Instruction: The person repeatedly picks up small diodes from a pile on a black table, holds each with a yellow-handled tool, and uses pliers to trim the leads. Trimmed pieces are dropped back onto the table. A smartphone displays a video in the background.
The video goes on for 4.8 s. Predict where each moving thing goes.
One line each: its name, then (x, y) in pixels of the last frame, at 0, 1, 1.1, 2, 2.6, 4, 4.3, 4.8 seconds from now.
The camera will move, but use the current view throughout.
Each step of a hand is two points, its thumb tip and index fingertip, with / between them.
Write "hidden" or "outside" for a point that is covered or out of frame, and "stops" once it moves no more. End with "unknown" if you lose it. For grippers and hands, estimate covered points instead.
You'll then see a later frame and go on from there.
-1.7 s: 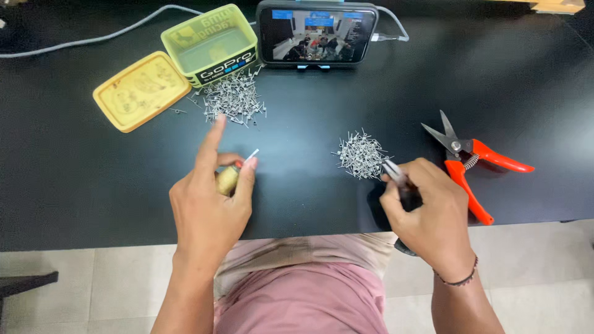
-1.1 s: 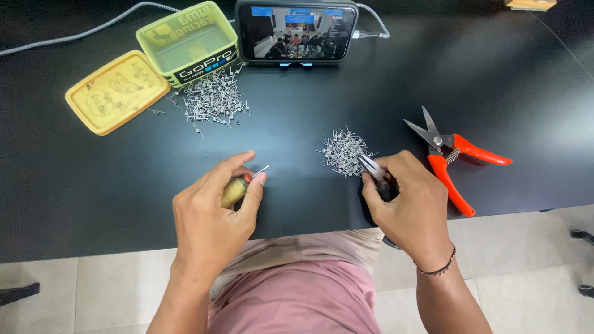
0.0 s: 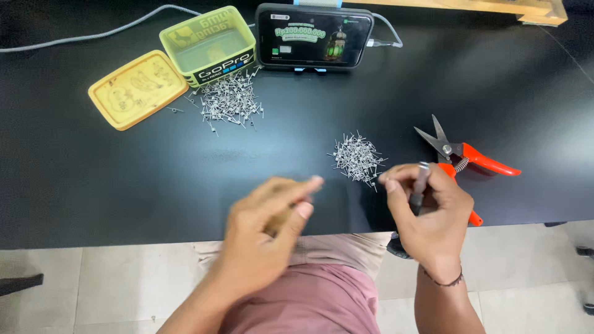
yellow-handled pin tool: (281, 217) (266, 204) (266, 205) (267, 204) (262, 203) (268, 201) (277, 194) (274, 203)
black-handled needle-nose pliers: (419, 187) (348, 203) (345, 207) (344, 211) (345, 207) stops
small diode with wire leads: (380, 178) (303, 181) (303, 182) (307, 186) (299, 179) (301, 170) (301, 169) (310, 179)
left hand: (306, 207)/(318, 180) (295, 189)/(303, 179) (297, 189)/(303, 181) (298, 189)/(299, 195) (293, 193)/(301, 174) (292, 178)/(294, 167) (291, 177)/(295, 171) (299, 194)/(306, 181)
right hand: (395, 180)/(390, 185) (338, 209)/(329, 177) (330, 213)/(327, 182) (330, 216)/(330, 186) (328, 210)/(329, 183) (332, 211)/(324, 184) (335, 213)/(327, 188) (338, 213)/(330, 190)

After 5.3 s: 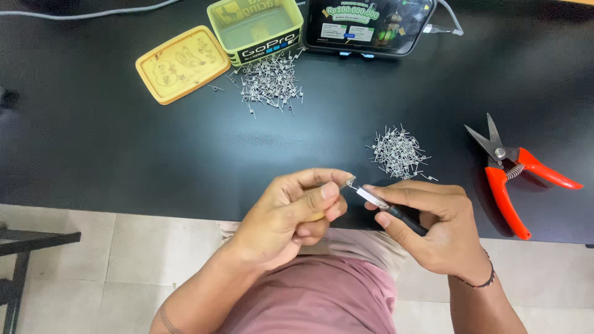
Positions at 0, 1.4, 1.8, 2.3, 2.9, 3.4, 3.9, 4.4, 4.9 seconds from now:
yellow-handled pin tool: (317, 212) (313, 197) (316, 196) (314, 195) (270, 149) (325, 188) (355, 225) (336, 205) (317, 196)
black-handled needle-nose pliers: (390, 209) (403, 209) (396, 202) (408, 202) (470, 183) (465, 191) (466, 202) (435, 207) (400, 206)
small diode with wire leads: (350, 182) (352, 174) (354, 174) (353, 167) hidden hidden hidden hidden hidden
small diode with wire leads: hidden hidden hidden hidden hidden (432, 175) (411, 205) (380, 189) (353, 179)
left hand: (333, 192)/(349, 183) (343, 182)/(352, 174) (346, 179)/(353, 171) (343, 173)/(354, 166) (287, 136)/(257, 76) (356, 185)/(357, 147) (389, 222)/(402, 199) (373, 200)/(385, 182) (350, 185)/(349, 173)
right hand: (376, 212)/(369, 191) (389, 215)/(390, 186) (383, 193)/(388, 184) (395, 187)/(401, 180) (464, 186)/(465, 184) (447, 179)/(446, 183) (401, 213)/(425, 208) (391, 212)/(405, 192) (382, 208)/(382, 180)

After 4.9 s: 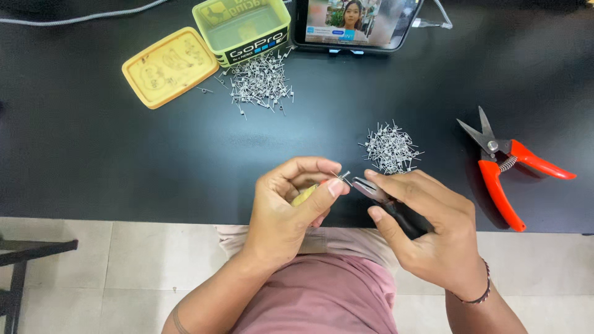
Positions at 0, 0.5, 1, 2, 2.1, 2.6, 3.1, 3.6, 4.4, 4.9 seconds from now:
small diode with wire leads: (342, 177) (345, 179) (344, 180) (340, 171) (341, 171) (340, 158) (342, 164) (344, 167) (346, 175) (347, 176)
left hand: (338, 183)/(338, 171) (343, 188)/(343, 179) (338, 181)/(331, 183) (339, 188)/(341, 172) (340, 189)/(342, 171) (332, 167)/(330, 157) (332, 181)/(339, 164) (340, 182)/(339, 166) (332, 185)/(343, 180) (338, 180)/(343, 177)

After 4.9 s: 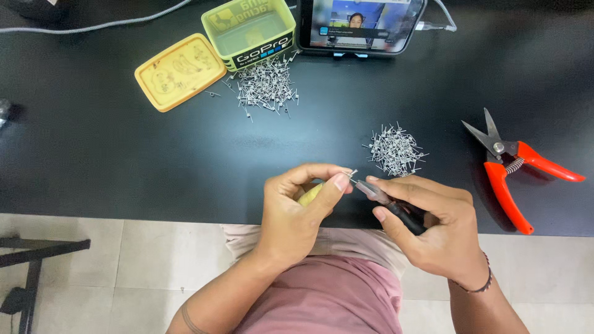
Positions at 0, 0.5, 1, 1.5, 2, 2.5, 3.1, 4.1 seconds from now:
yellow-handled pin tool: (313, 194) (281, 170) (255, 158) (257, 159) (262, 164) (274, 169) (345, 218) (306, 195)
black-handled needle-nose pliers: (390, 202) (405, 179) (407, 94) (407, 91) (458, 169) (445, 187) (467, 211) (386, 201)
small diode with wire leads: (351, 176) (314, 126) hidden hidden hidden hidden hidden hidden
small diode with wire leads: hidden hidden hidden hidden hidden (410, 176) (407, 192) (351, 175)
left hand: (342, 179)/(347, 177) (302, 146)/(302, 155) (275, 144)/(262, 116) (277, 146)/(272, 128) (284, 153)/(280, 136) (297, 157)/(295, 140) (380, 214)/(392, 193) (343, 182)/(347, 172)
right hand: (375, 207)/(370, 182) (395, 183)/(389, 158) (408, 112)/(393, 47) (404, 104)/(391, 47) (442, 165)/(430, 162) (414, 180)/(427, 182) (412, 196)/(418, 194) (372, 206)/(371, 175)

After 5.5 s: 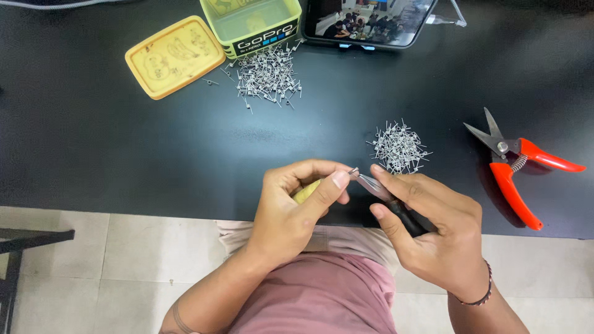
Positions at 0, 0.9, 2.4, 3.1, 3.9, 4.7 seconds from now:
yellow-handled pin tool: (309, 191) (302, 185) (316, 178) (319, 195) (321, 212) (314, 203)
black-handled needle-nose pliers: (392, 199) (392, 197) (386, 194) (393, 197) (391, 204) (411, 217)
small diode with wire leads: (355, 173) (346, 163) (344, 154) (356, 165) (357, 180) (361, 192)
left hand: (341, 176)/(353, 178) (335, 168)/(349, 157) (333, 159)/(341, 154) (344, 173)/(351, 161) (338, 187)/(353, 185) (347, 192)/(355, 188)
right hand: (374, 205)/(376, 172) (375, 201)/(378, 171) (373, 202)/(368, 171) (380, 205)/(373, 176) (377, 208)/(371, 181) (391, 222)/(389, 189)

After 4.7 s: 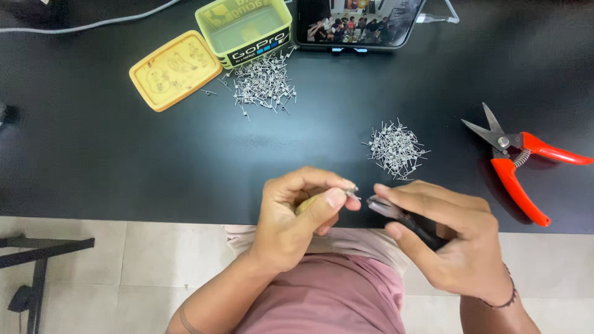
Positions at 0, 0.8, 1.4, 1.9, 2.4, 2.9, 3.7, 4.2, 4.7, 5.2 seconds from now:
yellow-handled pin tool: (307, 206) (314, 284) (309, 279) (303, 218) (309, 219) (308, 219) (294, 197) (302, 200) (314, 195) (315, 193)
black-handled needle-nose pliers: (405, 217) (418, 272) (423, 261) (395, 225) (393, 224) (411, 224) (399, 215) (386, 201) stops
small diode with wire leads: (353, 194) (342, 302) (331, 295) (332, 208) (346, 208) (343, 208) (334, 177) (338, 175) (342, 168) (344, 170)
left hand: (339, 194)/(347, 190) (345, 296)/(340, 290) (335, 291)/(335, 282) (329, 213)/(329, 209) (340, 214)/(341, 207) (330, 211)/(324, 188) (328, 184)/(330, 183) (337, 191)/(340, 175) (335, 177)/(339, 166) (335, 180)/(341, 166)
right hand: (386, 222)/(382, 189) (397, 262)/(395, 239) (395, 252)/(401, 228) (377, 223)/(378, 199) (372, 225)/(375, 199) (386, 226)/(391, 197) (377, 217)/(378, 192) (369, 207)/(366, 183) stops

